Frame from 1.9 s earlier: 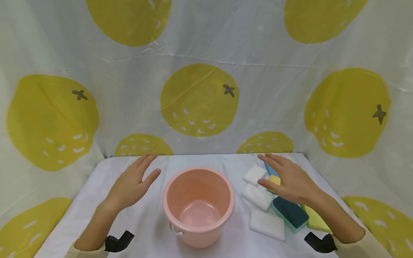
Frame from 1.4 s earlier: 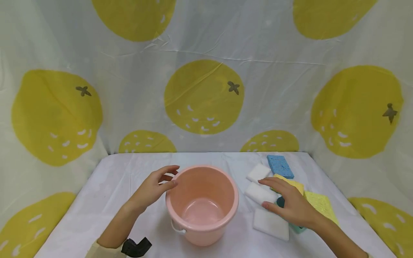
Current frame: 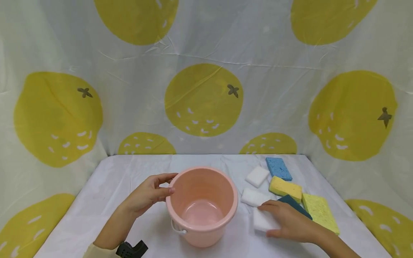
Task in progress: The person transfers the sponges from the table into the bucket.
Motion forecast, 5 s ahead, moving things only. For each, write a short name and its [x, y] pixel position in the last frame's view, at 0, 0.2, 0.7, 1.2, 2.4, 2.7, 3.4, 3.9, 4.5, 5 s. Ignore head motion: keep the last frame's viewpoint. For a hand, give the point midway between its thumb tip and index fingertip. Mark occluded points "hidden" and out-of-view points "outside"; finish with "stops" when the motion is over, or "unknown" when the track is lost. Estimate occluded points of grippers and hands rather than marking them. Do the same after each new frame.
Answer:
white foam sponge: [268, 221] [268, 214] [269, 204] [266, 190] [223, 174] [214, 174] [203, 184] [199, 217] stops
right hand: [265, 222] [266, 216] [266, 205] [263, 193] [220, 178] [211, 178] [202, 181] [207, 182] [224, 177] [238, 175]

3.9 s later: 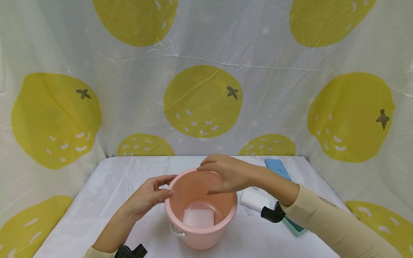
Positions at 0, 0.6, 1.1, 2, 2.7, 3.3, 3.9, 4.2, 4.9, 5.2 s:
white foam sponge: [256, 201] [256, 201] [256, 201] [256, 201] [256, 201] [255, 199] [255, 197] [255, 192] [257, 179] [253, 175]
right hand: [206, 184] [223, 179] [237, 176] [255, 183] [257, 193] [254, 200] [254, 196] [254, 193] [256, 181] [252, 177]

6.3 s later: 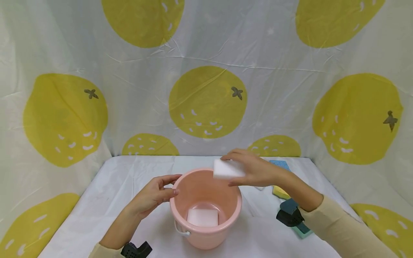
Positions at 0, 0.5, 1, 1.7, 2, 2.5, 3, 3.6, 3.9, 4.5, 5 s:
white foam sponge: [229, 170] [215, 175] [208, 179] [206, 211] stops
right hand: [228, 173] [213, 179] [207, 182] [210, 181] [217, 179] [231, 175] [249, 175] [268, 181] [275, 186] [286, 204] [293, 208]

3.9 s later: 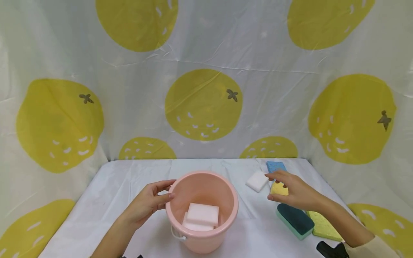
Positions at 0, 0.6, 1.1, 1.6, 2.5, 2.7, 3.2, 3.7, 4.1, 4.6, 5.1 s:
green scouring sponge: [295, 221] [295, 221] [293, 218] [293, 218] [282, 197] [279, 193] [267, 182] [244, 176] [218, 179] [204, 185] [201, 209]
right hand: [271, 188] [283, 205] [290, 209] [291, 213] [278, 192] [275, 189] [263, 178] [239, 173] [212, 179] [198, 186] [207, 182]

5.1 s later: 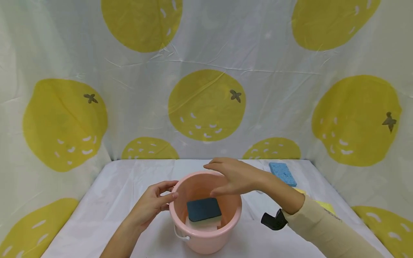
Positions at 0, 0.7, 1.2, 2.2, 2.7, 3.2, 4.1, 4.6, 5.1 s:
thick yellow sponge: [294, 194] [294, 194] [294, 194] [294, 194] [291, 196] [289, 195] [284, 185] [277, 177] [262, 169]
right hand: [211, 182] [235, 176] [257, 177] [287, 184] [290, 193] [291, 195] [286, 185] [280, 177] [264, 170]

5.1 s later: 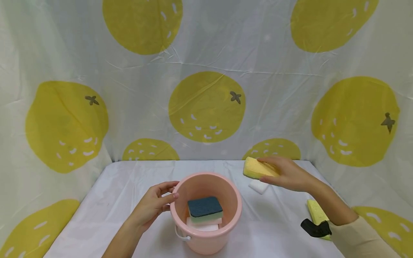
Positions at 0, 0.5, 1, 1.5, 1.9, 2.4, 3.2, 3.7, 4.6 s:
thick yellow sponge: [261, 170] [242, 171] [220, 182] [208, 198] [208, 206] [208, 224] stops
right hand: [264, 170] [242, 172] [220, 182] [208, 197] [207, 201] [215, 195] [245, 185] [268, 182] [302, 188]

